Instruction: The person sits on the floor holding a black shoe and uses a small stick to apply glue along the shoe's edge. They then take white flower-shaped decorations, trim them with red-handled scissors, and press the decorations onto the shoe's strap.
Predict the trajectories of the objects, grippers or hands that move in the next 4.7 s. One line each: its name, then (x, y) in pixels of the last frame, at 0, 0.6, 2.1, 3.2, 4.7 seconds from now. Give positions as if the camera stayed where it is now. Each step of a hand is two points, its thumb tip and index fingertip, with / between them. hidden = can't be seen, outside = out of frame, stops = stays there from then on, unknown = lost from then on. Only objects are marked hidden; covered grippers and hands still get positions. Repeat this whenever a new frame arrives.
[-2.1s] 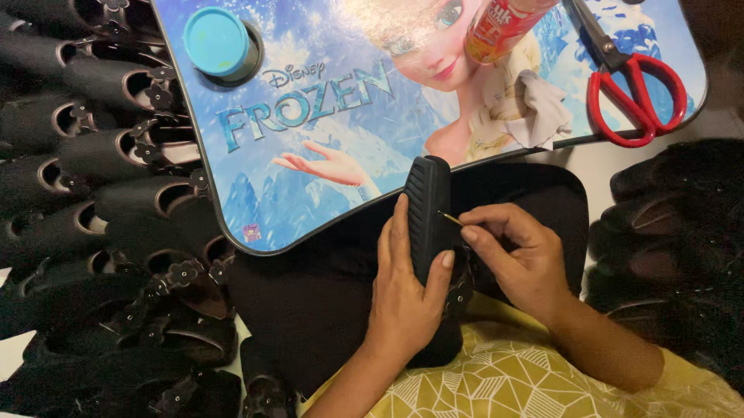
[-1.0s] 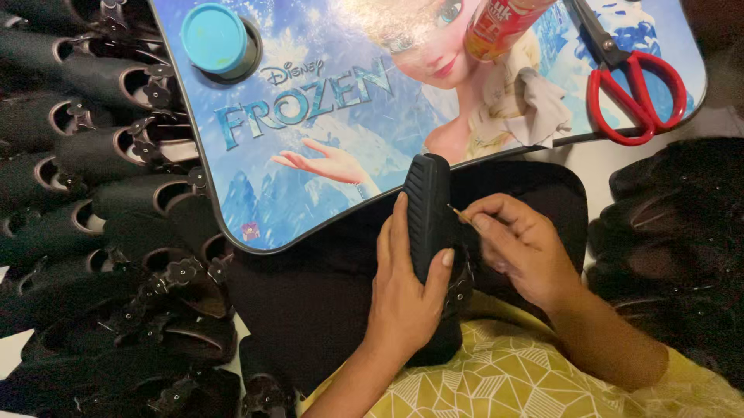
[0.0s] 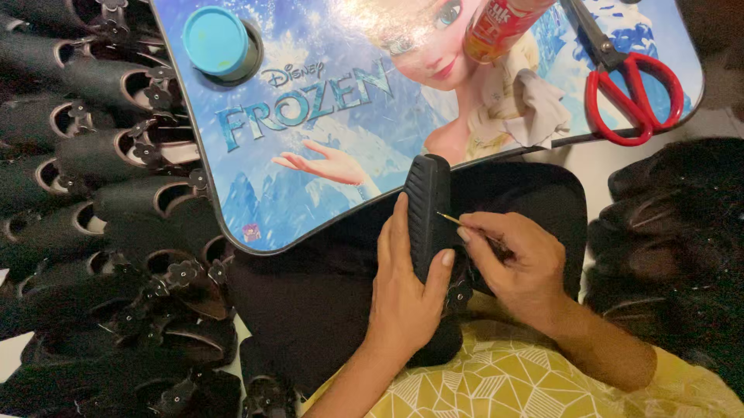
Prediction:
right hand: (467, 232)/(471, 219) (461, 237)/(468, 226) (469, 238)/(467, 219) (476, 216)/(459, 219) (476, 230)/(461, 237)

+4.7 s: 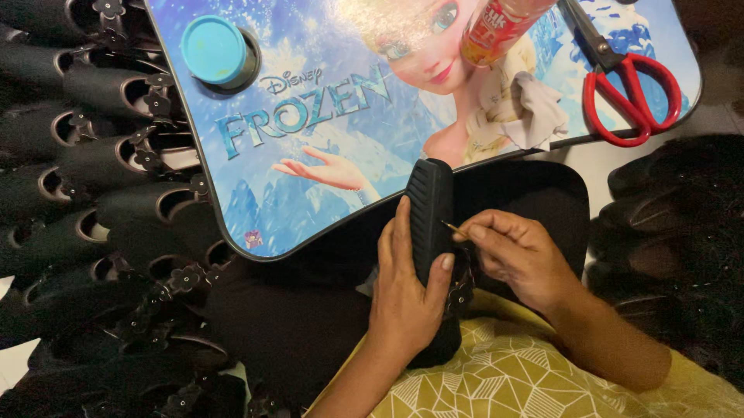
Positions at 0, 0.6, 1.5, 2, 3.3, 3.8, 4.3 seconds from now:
thin glue stick applicator: (470, 238) (471, 234) (470, 236) (473, 231) (464, 255) (474, 227) (474, 228)
right hand: (477, 231)/(462, 238) (477, 232)/(464, 230) (478, 229)/(463, 233) (473, 240)/(471, 227) (468, 246)/(455, 250) (478, 223)/(469, 216) (476, 229)/(476, 216)

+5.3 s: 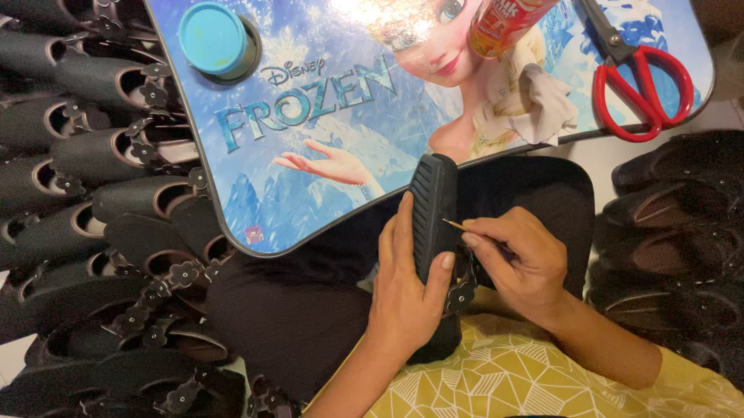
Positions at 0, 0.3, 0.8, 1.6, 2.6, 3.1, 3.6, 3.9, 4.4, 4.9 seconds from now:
black shoe with flower strap: (436, 251) (435, 249) (435, 247) (437, 247) (418, 243) (411, 249) stops
thin glue stick applicator: (473, 233) (479, 212) (469, 189) (471, 188) (495, 193) (462, 209) (463, 219) stops
left hand: (449, 253)/(400, 197) (441, 253)/(400, 197) (432, 249)/(401, 196) (437, 248)/(404, 194) (409, 230)/(402, 181) (408, 237)/(406, 182) (415, 239)/(407, 180) stops
right hand: (469, 234)/(473, 221) (490, 218)/(478, 217) (434, 220)/(453, 175) (443, 217)/(451, 173) (493, 197)/(485, 176) (464, 217)/(460, 201) (470, 223)/(459, 210) (468, 227)/(458, 208) (466, 229)/(457, 216) (467, 229)/(464, 212)

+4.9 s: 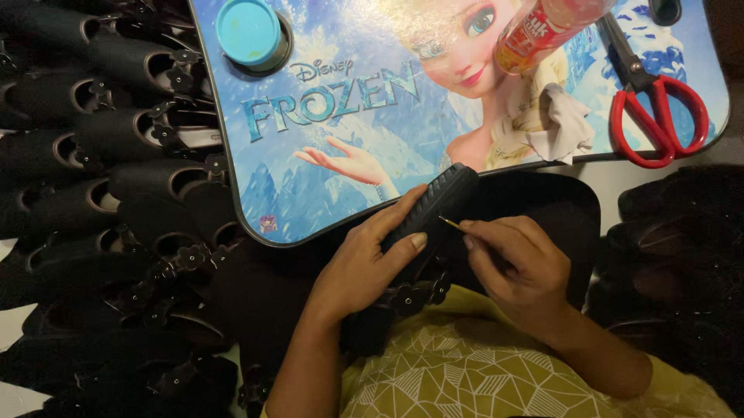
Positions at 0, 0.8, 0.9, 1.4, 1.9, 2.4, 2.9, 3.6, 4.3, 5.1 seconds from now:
thin glue stick applicator: (470, 232) (470, 231) (468, 233) (471, 239) (473, 236) (474, 237) (474, 237) (485, 218) (467, 154) (467, 154)
white cloth rag: (561, 123) (561, 123) (561, 123) (561, 123) (561, 123) (561, 123) (561, 123) (561, 123) (555, 108) (471, 222)
left hand: (421, 242)/(418, 186) (422, 240)/(418, 186) (424, 241)/(418, 186) (429, 242)/(420, 186) (430, 244)/(419, 185) (434, 242)/(420, 183) (435, 242)/(422, 182) (433, 241)/(421, 183) (363, 225)/(399, 212) (423, 234)/(398, 187)
right hand: (473, 239)/(471, 222) (471, 236)/(472, 224) (467, 241)/(468, 227) (474, 240)/(469, 227) (471, 245)/(474, 227) (480, 240)/(471, 227) (475, 245)/(474, 228) (489, 224)/(490, 212) (558, 101)/(556, 93) (454, 193)/(456, 176)

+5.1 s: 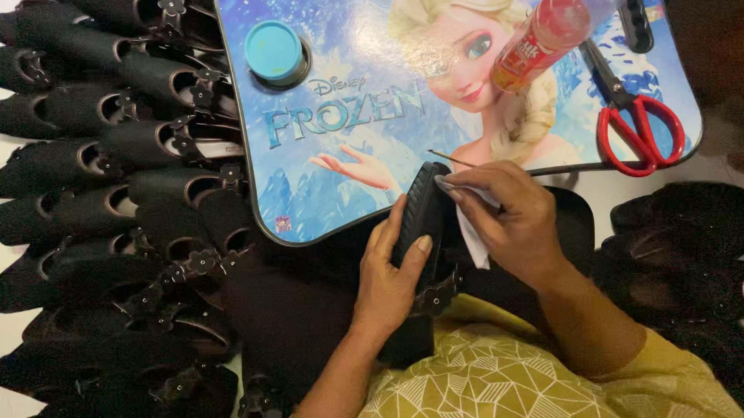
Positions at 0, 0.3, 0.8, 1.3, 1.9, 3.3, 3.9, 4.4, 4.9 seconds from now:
white cloth rag: (472, 226) (457, 231) (453, 240) (457, 200) (463, 219) (440, 223) (449, 229) (440, 230) (466, 191)
left hand: (425, 241)/(401, 197) (434, 240)/(404, 193) (433, 240)/(404, 195) (434, 239)/(405, 193) (411, 229)/(406, 194) (399, 225)/(412, 199) (396, 226)/(409, 199) (379, 225)/(409, 203) (356, 216)/(416, 199)
right hand: (455, 201)/(457, 184) (450, 216)/(441, 199) (451, 222)/(442, 207) (464, 194)/(459, 182) (459, 200)/(456, 182) (439, 236)/(430, 219) (455, 209)/(439, 196) (434, 212)/(424, 200) (458, 160)/(452, 152)

